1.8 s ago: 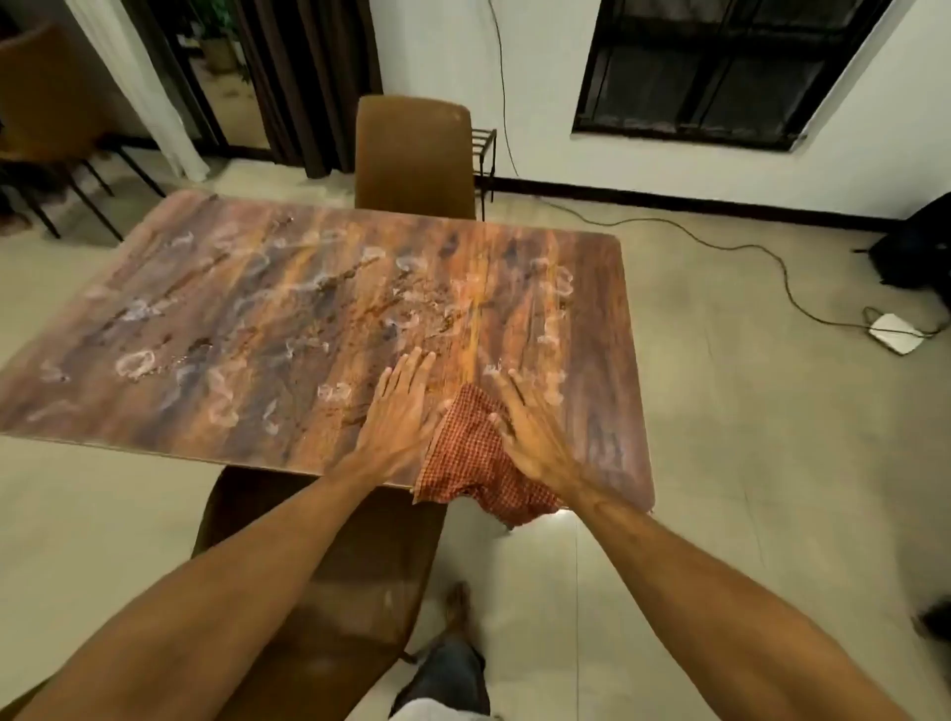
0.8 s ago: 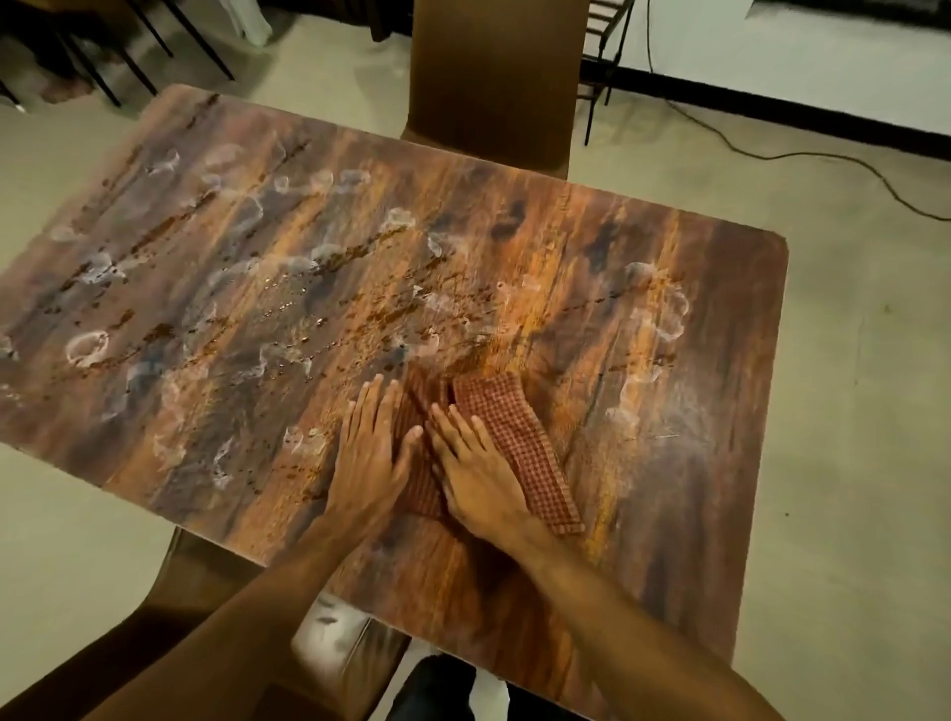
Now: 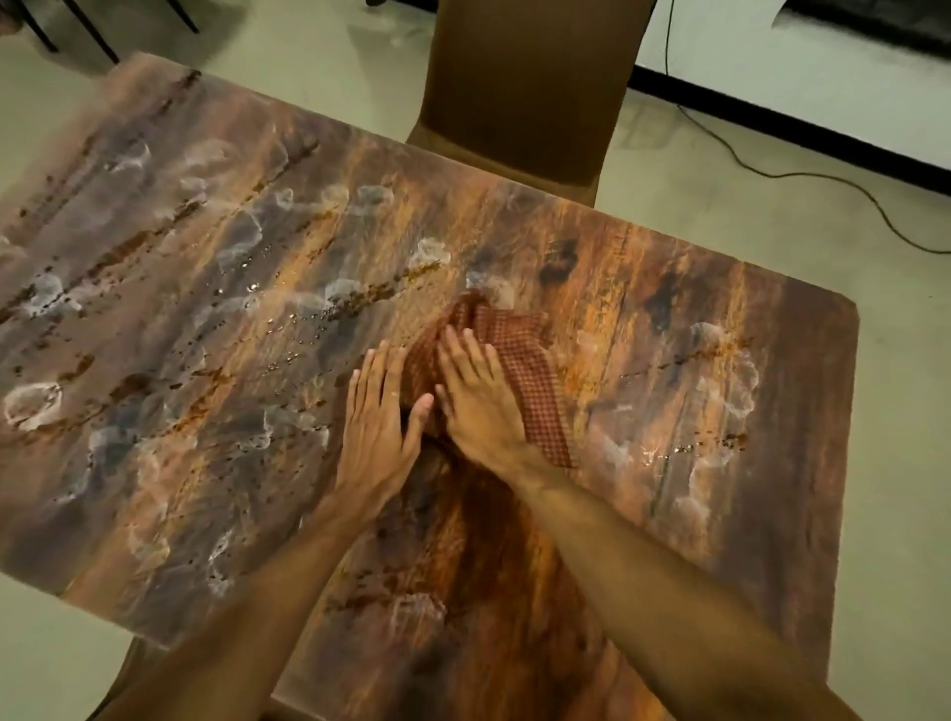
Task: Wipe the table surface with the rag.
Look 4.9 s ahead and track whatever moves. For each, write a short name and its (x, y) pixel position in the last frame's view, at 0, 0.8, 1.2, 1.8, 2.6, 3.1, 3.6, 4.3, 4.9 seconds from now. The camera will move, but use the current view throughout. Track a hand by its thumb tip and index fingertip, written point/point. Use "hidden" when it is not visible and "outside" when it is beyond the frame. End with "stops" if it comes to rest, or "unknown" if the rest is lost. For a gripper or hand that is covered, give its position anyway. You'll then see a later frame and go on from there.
red checkered rag: (496, 384) (576, 316) (640, 291) (701, 338) (788, 339) (738, 363) (738, 445) (668, 620) outside
left hand: (424, 396)/(399, 349) (496, 292)/(475, 248) (544, 274)/(525, 229) (651, 314)/(635, 266) (697, 320)/(680, 270) (652, 346)/(634, 297) (642, 425)/(621, 367) (543, 600)/(519, 530) outside/(482, 662)
right hand: (442, 384)/(447, 338) (541, 311)/(552, 278) (620, 273)/(644, 246) (671, 331)/(679, 296) (755, 323)/(778, 291) (691, 365)/(712, 321) (710, 441)/(719, 400) (633, 613)/(649, 559) outside/(543, 683)

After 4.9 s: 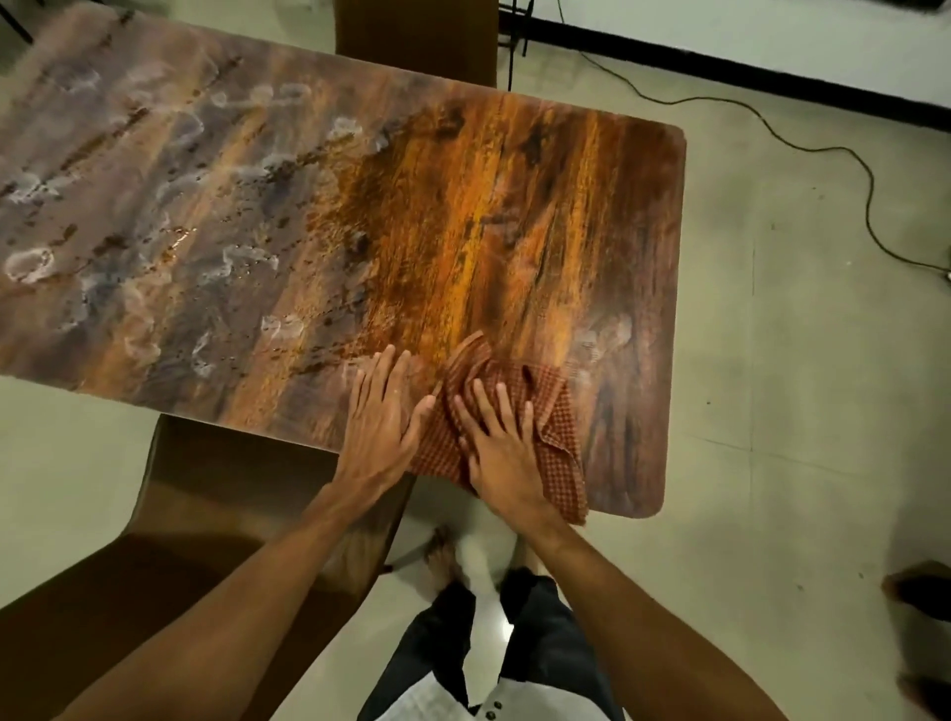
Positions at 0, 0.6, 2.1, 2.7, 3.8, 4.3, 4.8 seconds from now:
red checkered rag: (502, 425) (626, 461) (591, 348) (625, 236) (635, 303) (623, 465) (610, 456)
left hand: (426, 399)/(404, 354) (544, 440)/(513, 392) (536, 326)/(500, 295) (599, 271)/(556, 249) (604, 282)/(562, 266) (579, 420)/(534, 391) (566, 453)/(521, 419)
right hand: (463, 437)/(461, 394) (607, 476)/(605, 433) (559, 365)/(544, 327) (610, 249)/(602, 213) (628, 328)/(605, 296) (620, 484)/(597, 447) (619, 487)/(597, 447)

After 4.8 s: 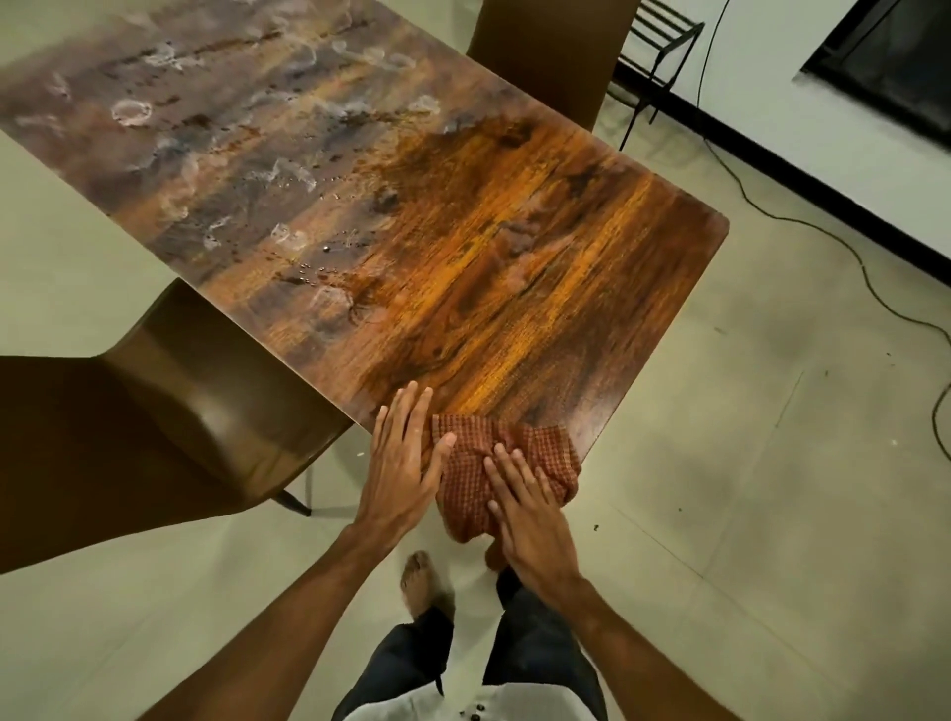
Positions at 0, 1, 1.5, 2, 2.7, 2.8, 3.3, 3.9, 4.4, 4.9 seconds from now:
red checkered rag: (502, 470) (580, 296) (532, 252) (529, 178) (551, 147) (534, 129) (649, 210) (683, 231) (651, 270) (609, 326)
left hand: (447, 434)/(428, 390) (540, 271)/(521, 240) (502, 218)/(492, 188) (467, 132)/(460, 105) (499, 106)/(495, 84) (501, 107)/(497, 82) (543, 129)/(544, 104) (594, 160)/(596, 136) (608, 206)/(607, 178) (573, 280)/(572, 243)
right hand: (496, 500)/(496, 457) (534, 289)/(533, 260) (509, 240)/(512, 215) (511, 160)/(527, 144) (530, 121)/(550, 108) (508, 113)/(522, 98) (649, 189)/(678, 181) (684, 205)/(709, 199) (655, 266)/(686, 256) (606, 321)/(635, 306)

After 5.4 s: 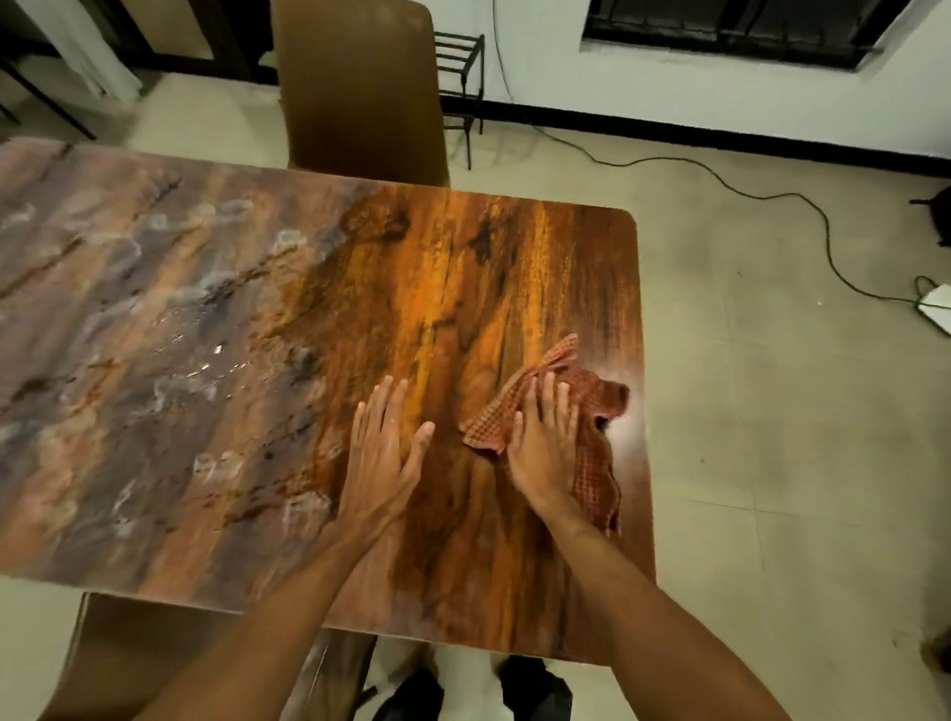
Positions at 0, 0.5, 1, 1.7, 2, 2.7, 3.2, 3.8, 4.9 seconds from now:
red checkered rag: (553, 428) (370, 443) (513, 541) (461, 602) (592, 600) (600, 515) (530, 362) (433, 250) (592, 256)
left hand: (426, 425)/(403, 383) (285, 456)/(261, 413) (346, 537)/(326, 480) (365, 629)/(338, 561) (435, 656)/(408, 573) (519, 540)/(492, 477) (448, 352)/(430, 316) (362, 252)/(342, 225) (456, 265)/(443, 235)
right hand: (521, 412)/(538, 380) (312, 452)/(315, 408) (486, 531)/(508, 490) (427, 638)/(414, 582) (586, 615)/(596, 564) (603, 515)/(619, 472) (493, 350)/(498, 316) (400, 243)/(401, 218) (592, 240)/(610, 218)

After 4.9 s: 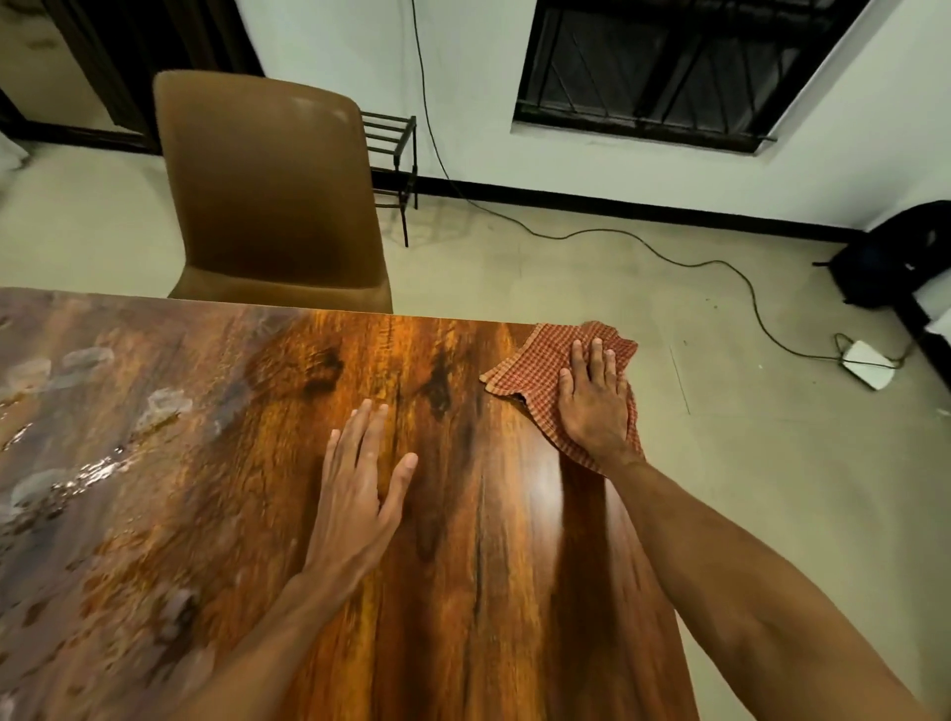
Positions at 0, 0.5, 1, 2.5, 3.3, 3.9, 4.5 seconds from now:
red checkered rag: (568, 389) (591, 535) outside outside outside outside (123, 608)
left hand: (406, 456)/(384, 405) (495, 594)/(456, 520) outside outside outside outside outside
right hand: (566, 373)/(583, 343) (591, 537)/(601, 488) outside outside outside outside/(19, 678) (108, 566)/(176, 530)

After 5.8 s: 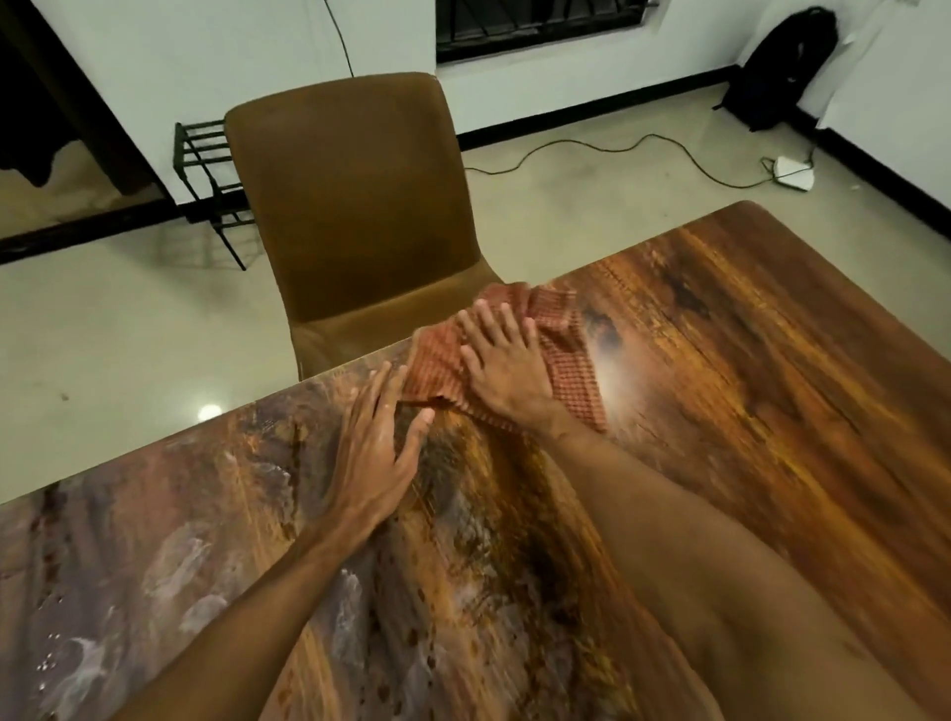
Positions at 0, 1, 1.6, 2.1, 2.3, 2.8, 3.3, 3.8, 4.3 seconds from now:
red checkered rag: (508, 357) (778, 654) outside (826, 663) (834, 581) (571, 528) outside outside (439, 507)
left hand: (426, 410)/(399, 364) (673, 671)/(624, 572) outside/(790, 720) (767, 693)/(713, 589) (684, 618)/(644, 530) (490, 591)/(459, 507) outside outside/(360, 719) (242, 472)/(267, 412)
right hand: (464, 347)/(467, 311) (763, 630)/(769, 568) outside/(914, 712) (785, 638)/(788, 569) (782, 531)/(805, 495) (521, 506)/(534, 455) outside/(598, 720) outside/(521, 716) (407, 471)/(450, 439)

